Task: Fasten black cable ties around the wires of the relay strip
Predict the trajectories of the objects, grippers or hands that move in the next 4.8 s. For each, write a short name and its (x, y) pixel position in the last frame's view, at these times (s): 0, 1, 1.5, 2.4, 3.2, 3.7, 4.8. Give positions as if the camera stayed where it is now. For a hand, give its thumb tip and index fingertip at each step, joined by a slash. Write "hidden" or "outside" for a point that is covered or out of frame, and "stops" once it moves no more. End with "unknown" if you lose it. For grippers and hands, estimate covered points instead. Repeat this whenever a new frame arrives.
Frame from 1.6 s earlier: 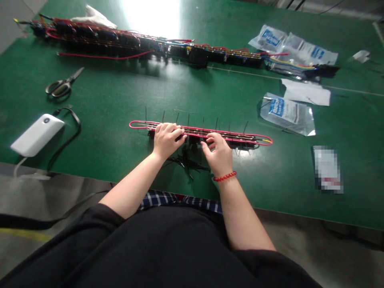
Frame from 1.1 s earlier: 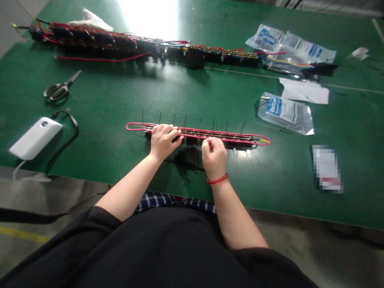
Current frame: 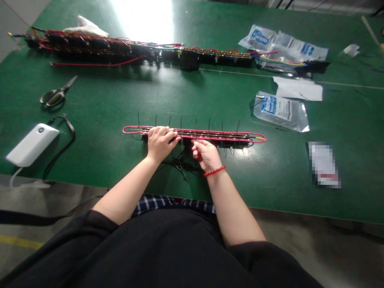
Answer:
right hand: (192, 140)/(193, 141) (215, 138)/(216, 144) (207, 139)/(211, 143) (225, 142)/(224, 146) (223, 140)/(225, 142) (227, 144)/(225, 151) (236, 137)/(240, 142)

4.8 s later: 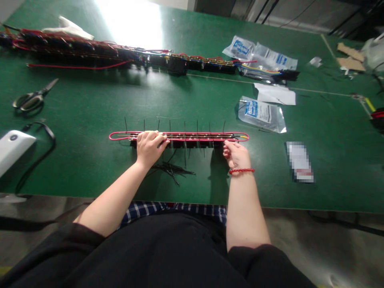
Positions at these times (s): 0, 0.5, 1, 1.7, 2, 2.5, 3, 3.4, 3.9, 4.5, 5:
left hand: (167, 141)/(165, 140) (167, 140)/(165, 140) (168, 140)/(165, 140) (167, 140)/(165, 140) (167, 140)/(165, 140) (167, 140)/(165, 141) (168, 140)/(166, 141) (168, 141)/(166, 141) (171, 140)/(168, 141) (228, 136)/(227, 137) (228, 134)/(224, 135)
right hand: (223, 139)/(227, 143) (226, 140)/(229, 144) (221, 130)/(222, 134) (220, 127)/(225, 128) (219, 125)/(226, 128) (222, 133)/(225, 132) (223, 131)/(225, 133) (223, 146)/(224, 137) (222, 145)/(225, 139) (224, 146)/(227, 139) (225, 145)/(228, 140)

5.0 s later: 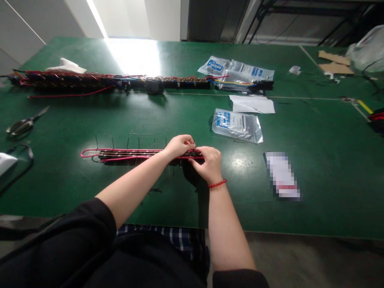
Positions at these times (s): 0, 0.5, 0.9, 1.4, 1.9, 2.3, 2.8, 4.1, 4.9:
left hand: (195, 146)/(192, 147) (194, 144)/(194, 144) (172, 160)/(177, 156) (114, 161)/(117, 160) (121, 158)/(120, 149) (113, 156)/(122, 154) (116, 155)/(116, 156) (118, 155)/(117, 156) (118, 155)/(119, 150)
right hand: (190, 158)/(194, 152) (189, 158)/(194, 152) (190, 158)/(194, 151) (189, 156)/(193, 150) (190, 154)/(194, 149) (192, 151)/(195, 148) stops

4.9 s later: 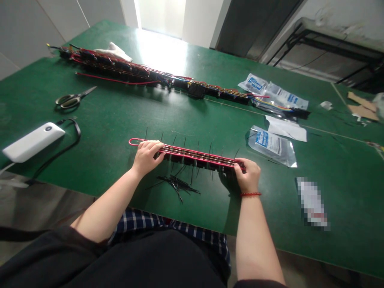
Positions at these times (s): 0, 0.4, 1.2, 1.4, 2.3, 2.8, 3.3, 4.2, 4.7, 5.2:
right hand: (235, 164)/(234, 162) (234, 164)/(233, 162) (194, 197)/(193, 181) (176, 193)/(186, 173) (168, 198)/(172, 180) (164, 192)/(159, 179) (170, 187)/(167, 188) (206, 178)/(204, 177) stops

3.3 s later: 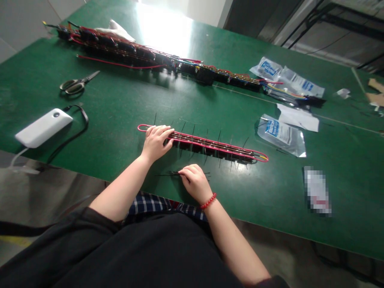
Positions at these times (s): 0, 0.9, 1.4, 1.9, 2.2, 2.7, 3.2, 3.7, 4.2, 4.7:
bunch of black cable ties: (182, 174) (190, 176) stops
right hand: (181, 173)/(177, 175) (215, 165)/(213, 165) stops

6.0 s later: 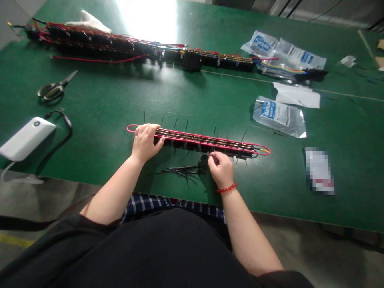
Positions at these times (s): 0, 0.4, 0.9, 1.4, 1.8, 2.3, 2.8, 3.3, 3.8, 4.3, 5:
short relay strip with red wire loops: (199, 142) (199, 142) (199, 142) (198, 142) (199, 143) (199, 143) (202, 143) (209, 146) stops
left hand: (164, 137)/(161, 127) (164, 138)/(161, 129) (164, 137)/(160, 130) (164, 138)/(160, 130) (164, 137)/(160, 130) (164, 137)/(160, 130) (165, 138)/(161, 132) (172, 141)/(169, 135) (175, 144)/(171, 139) stops
right hand: (211, 157)/(208, 159) (211, 157)/(208, 159) (211, 157)/(208, 158) (211, 157)/(208, 158) (211, 157)/(208, 158) (211, 157)/(208, 158) (211, 157)/(208, 159) (211, 157)/(208, 156) (211, 157)/(209, 156) (204, 168)/(203, 166) (206, 165)/(207, 167)

